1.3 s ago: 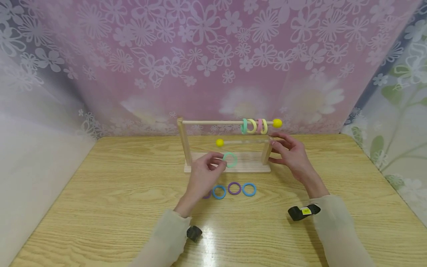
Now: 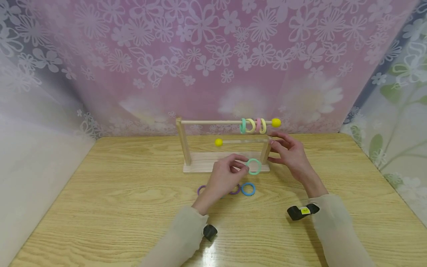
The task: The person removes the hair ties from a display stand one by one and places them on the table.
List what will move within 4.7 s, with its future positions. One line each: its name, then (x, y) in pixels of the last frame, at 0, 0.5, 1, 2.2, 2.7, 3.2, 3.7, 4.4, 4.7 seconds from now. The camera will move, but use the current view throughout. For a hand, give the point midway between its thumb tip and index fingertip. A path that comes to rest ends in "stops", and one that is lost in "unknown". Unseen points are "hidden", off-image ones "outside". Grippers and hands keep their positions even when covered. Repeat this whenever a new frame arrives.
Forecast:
light green hair tie: (254, 166) (260, 173) (263, 180) (261, 187) stops
left hand: (255, 165) (261, 170) (265, 177) (263, 180) (261, 175) (252, 172) (244, 164) (221, 145) (213, 137)

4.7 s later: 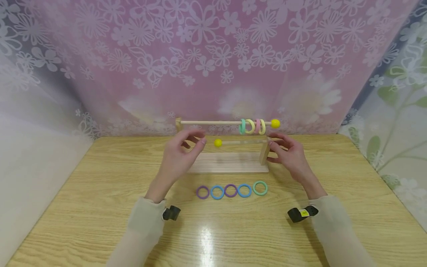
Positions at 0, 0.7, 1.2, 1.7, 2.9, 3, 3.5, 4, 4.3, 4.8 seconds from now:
left hand: (212, 138) (197, 122) (187, 118) stops
right hand: (275, 139) (274, 139) (275, 140) (276, 138) (271, 133) (271, 133) (270, 132) (271, 131) (273, 131) (275, 132)

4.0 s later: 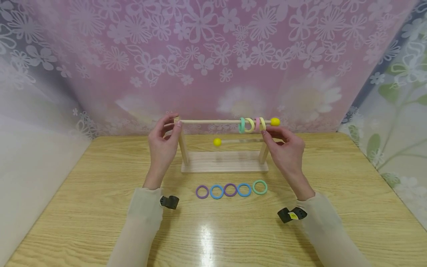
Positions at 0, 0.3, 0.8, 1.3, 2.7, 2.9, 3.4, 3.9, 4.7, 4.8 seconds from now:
pale yellow hair tie: (262, 125) (264, 124) (265, 126) (267, 125) (279, 122) (281, 123) (284, 127) (282, 134) (271, 143) (270, 144)
right hand: (271, 131) (273, 130) (275, 131) (279, 129) (290, 126) (291, 128) (295, 132) (294, 137) (284, 144) (282, 146)

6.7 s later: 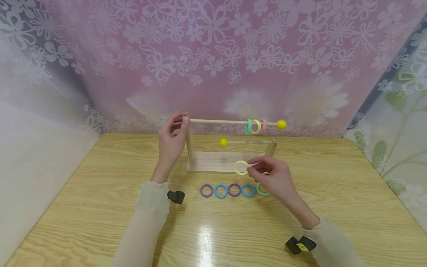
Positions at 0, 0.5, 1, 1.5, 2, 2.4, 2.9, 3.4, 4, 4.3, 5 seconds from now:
pale yellow hair tie: (242, 168) (236, 174) (231, 181) (225, 190) (218, 197) (216, 202) stops
right hand: (254, 167) (249, 173) (243, 180) (237, 187) (231, 194) (228, 200) (226, 201) (227, 200) (229, 198) (231, 195) (240, 179)

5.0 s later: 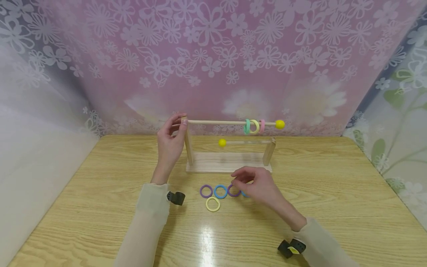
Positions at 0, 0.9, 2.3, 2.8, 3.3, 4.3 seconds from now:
right hand: (239, 179) (254, 157) (269, 135) (268, 131) (269, 130) (277, 128)

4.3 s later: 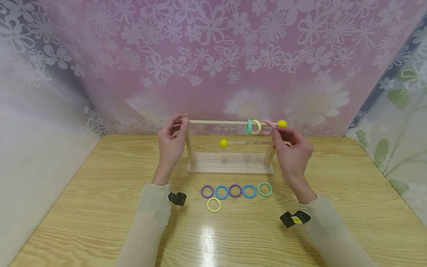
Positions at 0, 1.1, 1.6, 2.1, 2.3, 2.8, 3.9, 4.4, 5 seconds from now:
pink hair tie: (268, 128) (280, 125) (283, 124) (286, 127) (286, 129) (285, 136) (273, 150) (265, 157) (254, 164)
right hand: (280, 129) (291, 127) (293, 127) (295, 129) (296, 132) (296, 138) (286, 151) (277, 157) (266, 165)

